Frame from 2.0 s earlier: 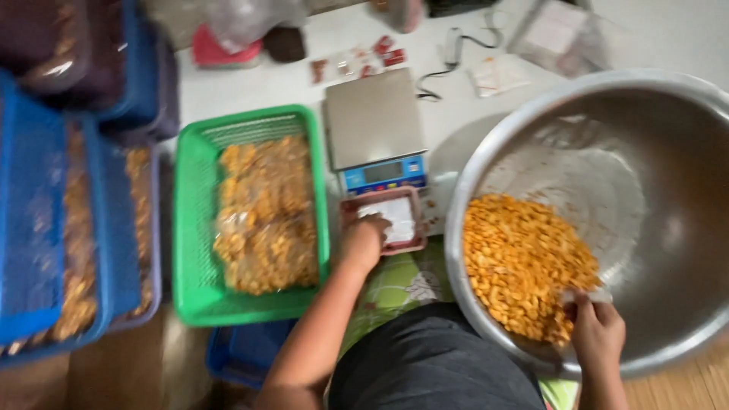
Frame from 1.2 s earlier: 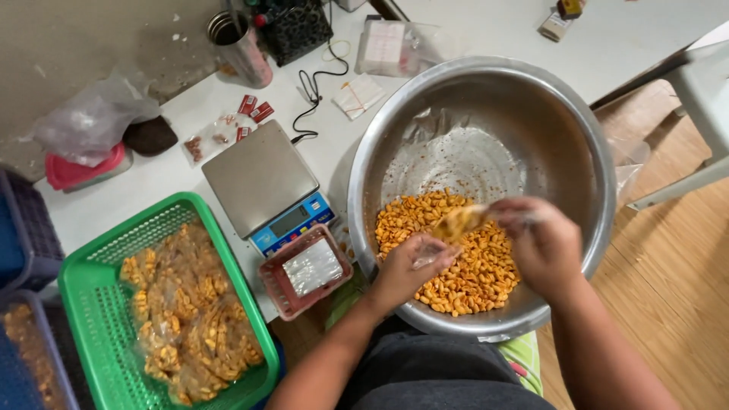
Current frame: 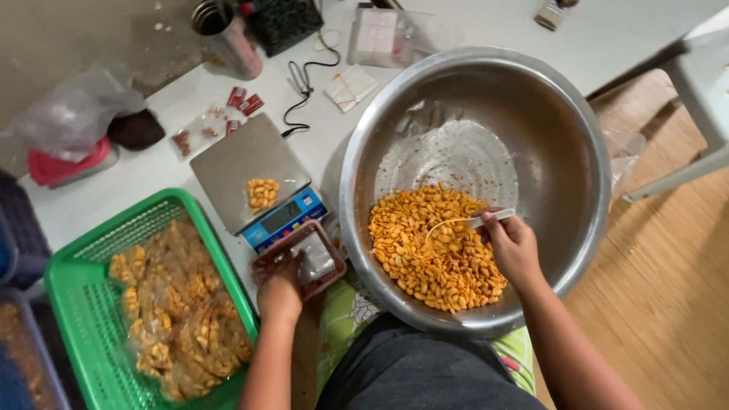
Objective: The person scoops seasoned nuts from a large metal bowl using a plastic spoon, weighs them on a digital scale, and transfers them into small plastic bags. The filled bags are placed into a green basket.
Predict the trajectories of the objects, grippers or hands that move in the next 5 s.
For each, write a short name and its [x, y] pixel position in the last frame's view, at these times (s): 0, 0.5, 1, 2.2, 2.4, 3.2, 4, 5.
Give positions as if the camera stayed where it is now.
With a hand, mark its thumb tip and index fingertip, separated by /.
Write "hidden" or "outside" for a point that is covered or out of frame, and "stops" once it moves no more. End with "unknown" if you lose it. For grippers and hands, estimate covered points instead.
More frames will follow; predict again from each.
plastic spoon: [467, 224] [464, 214] [469, 211] [536, 196] [541, 195] [475, 219] [489, 193] [489, 195]
small clear plastic bag: [265, 194] [265, 194] [265, 194] [226, 320] hidden hidden hidden hidden
small clear plastic bag: [310, 257] [301, 240] [421, 245] [237, 180] [237, 180] [237, 180] [237, 180] [226, 303]
small clear plastic bag: hidden hidden hidden hidden hidden [304, 246] [429, 246] [253, 194]
left hand: [300, 284]/[301, 252] [328, 234]/[331, 228] [436, 259]/[436, 233] [227, 302]/[247, 307] [275, 273]/[264, 273] [296, 234]/[307, 236] [435, 257]/[441, 236] [235, 288]/[220, 293]
right hand: [489, 214]/[480, 220] [483, 201]/[474, 204] [501, 219]/[481, 218] unknown

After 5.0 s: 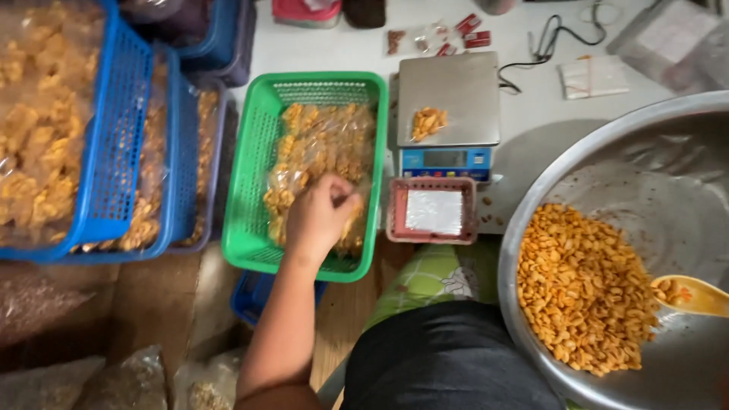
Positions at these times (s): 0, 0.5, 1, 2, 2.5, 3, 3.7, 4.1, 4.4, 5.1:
plastic spoon: [665, 289] [652, 287] [611, 297] [652, 276] [684, 291] outside [713, 308] outside outside outside
small clear plastic bag: [428, 123] [428, 123] [428, 123] [428, 123] [428, 123] [432, 132] [437, 147] [584, 296] [589, 298] [501, 141]
small clear plastic bag: hidden hidden [439, 215] [461, 207] [586, 287] [489, 112] [457, 103] [457, 103] [457, 103] hidden
left hand: [362, 199]/[348, 194] [433, 218]/[428, 213] [432, 220]/[439, 202] [464, 198]/[466, 202] [583, 309]/[583, 287] [493, 107]/[492, 102] [421, 139]/[421, 134] [578, 318]/[616, 264] [590, 299]/[609, 287] [515, 139]/[495, 99]

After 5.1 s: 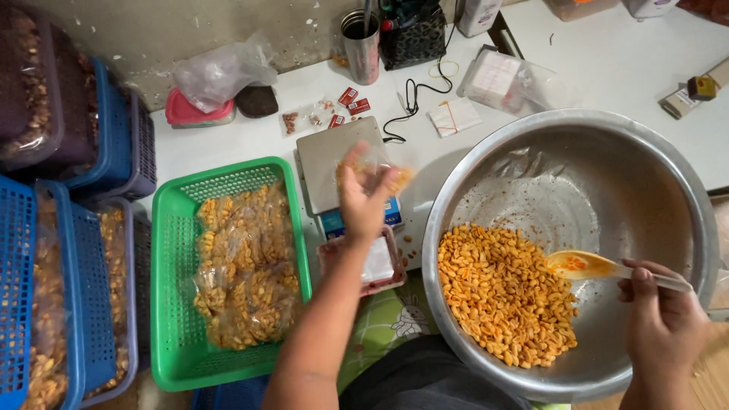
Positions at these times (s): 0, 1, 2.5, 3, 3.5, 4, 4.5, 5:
plastic spoon: [609, 269] [620, 282] hidden [553, 284] [545, 256] [577, 244] [515, 293] [527, 260]
small clear plastic bag: [387, 178] [347, 169] [254, 269] hidden hidden hidden hidden hidden
small clear plastic bag: hidden hidden hidden hidden [446, 240] [530, 264] [379, 175] [359, 185]
left hand: [394, 174]/[368, 148] [482, 252]/[492, 253] [264, 253]/[254, 253] [373, 247]/[367, 239] [429, 253]/[433, 255] [504, 285]/[510, 264] [361, 188]/[357, 170] [353, 267]/[353, 252]
right hand: [643, 267]/[634, 266] [653, 282]/[638, 278] unknown

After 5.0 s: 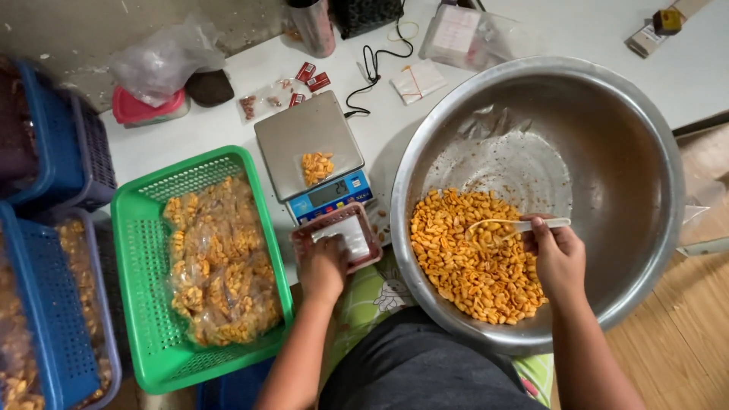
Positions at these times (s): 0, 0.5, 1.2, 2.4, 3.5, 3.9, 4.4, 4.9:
plastic spoon: [515, 228] [548, 217] [611, 236] [543, 259] [558, 244] [575, 237] [591, 234] [593, 238]
small clear plastic bag: [318, 167] [318, 167] [318, 167] [466, 254] [358, 162] [314, 161] [314, 161] [327, 154]
small clear plastic bag: [337, 235] [460, 255] [325, 156] [305, 158] [305, 158] [488, 266] [359, 146] [289, 143]
left hand: [342, 255]/[340, 239] [465, 263]/[464, 247] [334, 151]/[336, 148] [464, 243]/[467, 230] [345, 152]/[332, 133] [484, 282]/[498, 242] [350, 148]/[363, 150] [319, 157]/[316, 155]
right hand: [538, 221]/[524, 220] [575, 213]/[560, 208] [646, 243]/[635, 236] [564, 260]/[553, 256] [590, 239]/[574, 236] [608, 238]/[592, 232] [624, 232]/[614, 229] [622, 233]/[614, 230]

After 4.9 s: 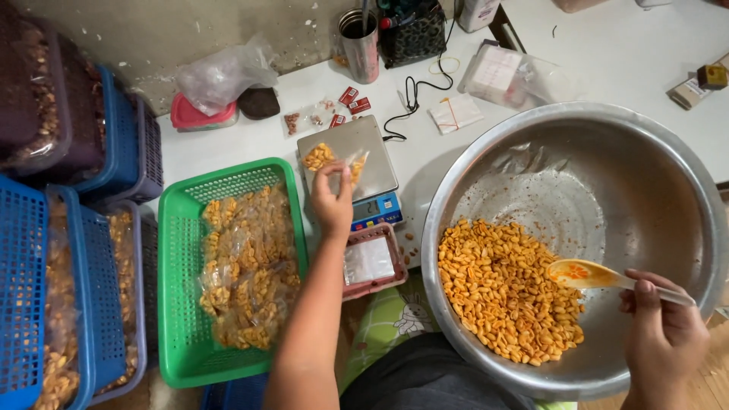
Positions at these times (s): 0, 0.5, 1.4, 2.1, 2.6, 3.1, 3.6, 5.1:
plastic spoon: [613, 279] [615, 285] [624, 272] [582, 287] [554, 297] [547, 270] [565, 269] [534, 261]
small clear plastic bag: [354, 170] [476, 254] hidden hidden hidden hidden hidden hidden
small clear plastic bag: [319, 157] [319, 157] [330, 148] [224, 282] hidden hidden hidden hidden
small clear plastic bag: hidden hidden hidden hidden hidden [352, 226] [519, 282] [344, 184]
left hand: [345, 172]/[343, 170] [468, 243]/[480, 226] [341, 176]/[344, 158] [211, 278]/[225, 285] [357, 260]/[371, 247] [371, 228]/[383, 231] [520, 310]/[511, 292] [358, 259]/[358, 252]
right hand: [643, 277]/[636, 274] [652, 284]/[639, 280] [653, 266]/[653, 273] unknown

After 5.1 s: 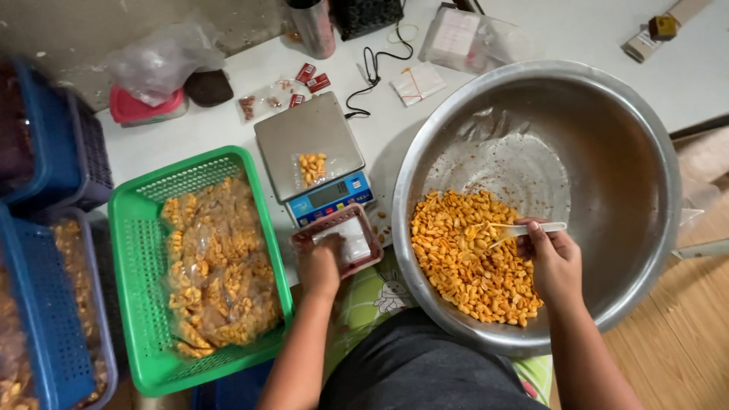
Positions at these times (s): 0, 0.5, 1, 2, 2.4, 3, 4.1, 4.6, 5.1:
plastic spoon: [513, 230] [513, 222] [527, 227] [559, 233] [558, 239] [571, 233] [575, 231] [576, 236] [579, 237]
small clear plastic bag: [312, 169] [312, 169] [312, 169] [341, 180] [490, 275] hidden [323, 167] [323, 167] [248, 176]
small clear plastic bag: [339, 236] [376, 228] [478, 250] [313, 152] [313, 152] [313, 152] [485, 259] [310, 147] [249, 166]
left hand: [340, 246]/[339, 238] [381, 225]/[384, 226] [482, 270]/[485, 256] [323, 171]/[326, 167] [489, 288]/[500, 260] [341, 192]/[345, 185] [486, 281]/[496, 241] [324, 146]/[326, 141] [241, 163]/[243, 161]
right hand: [534, 224]/[521, 222] [539, 215]/[526, 214] [555, 228]/[541, 220] [593, 231]/[579, 226] [584, 249]/[573, 235] [600, 233]/[589, 227] [606, 238]/[593, 229] [604, 238]/[596, 232] [609, 234]/[597, 229]

